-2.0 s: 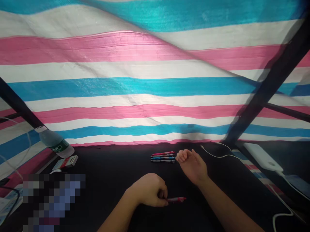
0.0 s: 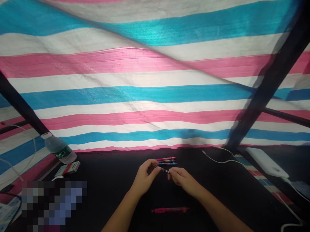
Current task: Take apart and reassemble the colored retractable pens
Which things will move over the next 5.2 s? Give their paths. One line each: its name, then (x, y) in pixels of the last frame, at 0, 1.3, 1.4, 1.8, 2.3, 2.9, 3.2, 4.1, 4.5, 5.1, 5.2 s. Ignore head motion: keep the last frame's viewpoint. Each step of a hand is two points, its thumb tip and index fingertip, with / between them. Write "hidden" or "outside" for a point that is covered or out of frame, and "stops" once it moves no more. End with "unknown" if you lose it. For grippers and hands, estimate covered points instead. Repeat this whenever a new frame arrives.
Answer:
gray-black retractable pen: (164, 169) (165, 175) (165, 174) (166, 173) (169, 170) (173, 165) (173, 169) (179, 165) (173, 170) (176, 163) (176, 163)
left hand: (160, 168)/(160, 167) (163, 177)/(164, 175) (163, 175)/(163, 176) (164, 177)/(165, 176) (160, 172)/(161, 174) (160, 163)/(158, 168) (166, 168)/(166, 171) (167, 171)/(166, 170) (166, 169)/(166, 169) (160, 162)/(162, 165) (161, 163)/(162, 165)
right hand: (169, 169)/(169, 180) (167, 175)/(166, 178) (167, 174)/(166, 176) (167, 175)/(166, 174) (170, 167)/(171, 171) (174, 163)/(175, 164) (170, 168)/(173, 170) (180, 160)/(177, 162) (169, 169)/(169, 172) (176, 161)/(174, 165) (175, 161)/(174, 167)

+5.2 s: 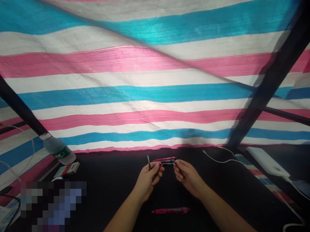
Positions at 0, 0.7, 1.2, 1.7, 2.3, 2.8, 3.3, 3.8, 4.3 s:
gray-black retractable pen: (176, 164) (172, 167) (171, 170) (172, 168) (165, 170) (164, 173) (159, 169) (152, 163) (153, 163)
thin pen ink refill: (150, 165) (152, 167) (155, 170) (154, 169) (154, 167) (157, 169) (161, 171) (164, 173) (166, 172)
left hand: (161, 163)/(163, 166) (164, 167)/(164, 166) (166, 171)/(166, 170) (165, 169)/(165, 169) (162, 169)/(165, 165) (166, 176)/(168, 171) (165, 173)/(164, 170) (154, 165)/(152, 161) (154, 165)/(152, 161)
right hand: (175, 161)/(174, 167) (171, 164)/(173, 172) (171, 166)/(170, 174) (181, 158)/(175, 165) (168, 174)/(165, 175) (169, 172)/(167, 176) (164, 180)/(163, 183) (166, 178)/(163, 181) (166, 176)/(164, 178)

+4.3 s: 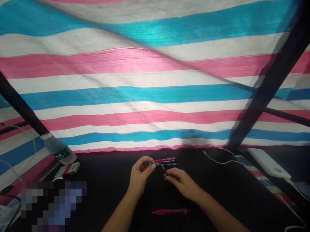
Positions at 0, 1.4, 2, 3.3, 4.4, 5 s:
left hand: (154, 165)/(152, 162) (148, 159)/(151, 162) (160, 168)/(161, 167) (158, 165)/(157, 164) (150, 158)/(149, 156) (156, 163)/(155, 159)

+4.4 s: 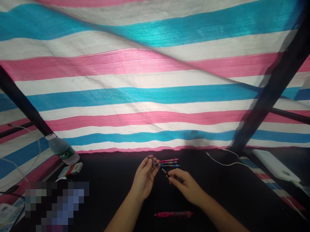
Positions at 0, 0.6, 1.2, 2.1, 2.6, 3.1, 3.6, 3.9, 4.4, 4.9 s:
gray-black retractable pen: (154, 161) (158, 165) (167, 172) (162, 166) (169, 170) (169, 171) (170, 171) (170, 171) (169, 173) (169, 175)
left hand: (152, 159)/(152, 157) (158, 164)/(157, 160) (169, 171)/(169, 170) (160, 164)/(159, 162) (166, 169)/(166, 166) (164, 168)/(165, 165) (165, 169)/(165, 165) (165, 169)/(165, 165) (165, 169)/(165, 166) (168, 175)/(167, 171)
right hand: (169, 178)/(166, 178) (169, 178)/(167, 176) (170, 178)/(175, 176) (171, 173)/(166, 173) (173, 173)/(173, 174) (172, 172)/(173, 175) (172, 171)/(172, 174) (171, 174)/(172, 176) (171, 174)/(172, 182) (170, 177)/(169, 181)

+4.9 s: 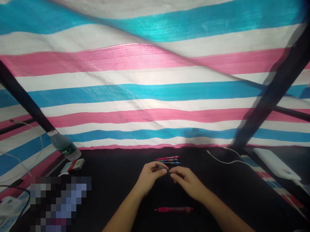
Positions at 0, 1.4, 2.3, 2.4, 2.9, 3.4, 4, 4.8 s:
gray-black retractable pen: (169, 171) (190, 165) (184, 173) (179, 176) (171, 199) (173, 204) stops
blue retractable pen: (170, 163) (170, 163) (170, 163) (170, 163) (170, 163) (170, 163) (168, 165) (168, 175)
left hand: (168, 171)/(168, 168) (160, 162)/(164, 167) (175, 183)/(174, 178) (172, 185)/(172, 183) (165, 203)/(167, 199) (167, 207)/(167, 203) (166, 182)/(165, 184) (168, 177)/(167, 176)
right hand: (171, 173)/(169, 177) (205, 152)/(206, 168) (192, 158)/(194, 173) (187, 162)/(188, 170) (177, 203)/(177, 201) (179, 206)/(178, 204) (178, 169)/(176, 166) (172, 176)/(174, 186)

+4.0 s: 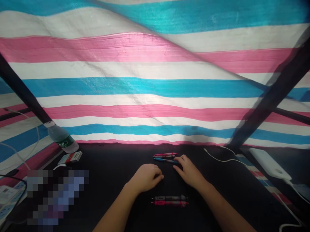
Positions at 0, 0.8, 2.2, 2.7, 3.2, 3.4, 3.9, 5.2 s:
blue retractable pen: (166, 160) (166, 170) (166, 169) (167, 169) (175, 165) (176, 168) (175, 164) (175, 160)
left hand: (163, 177)/(162, 179) (166, 172)/(164, 171) (162, 167)/(160, 173) (163, 171)/(165, 170) (162, 158)/(158, 165) (166, 163)/(166, 166) (168, 166)/(168, 167) (162, 159)/(162, 159)
right hand: (175, 165)/(173, 162) (170, 171)/(171, 181) (169, 171)/(168, 170) (168, 172)/(167, 171) (172, 165)/(168, 164) (170, 168)/(170, 168) (175, 164)/(173, 163) (175, 158)/(174, 164)

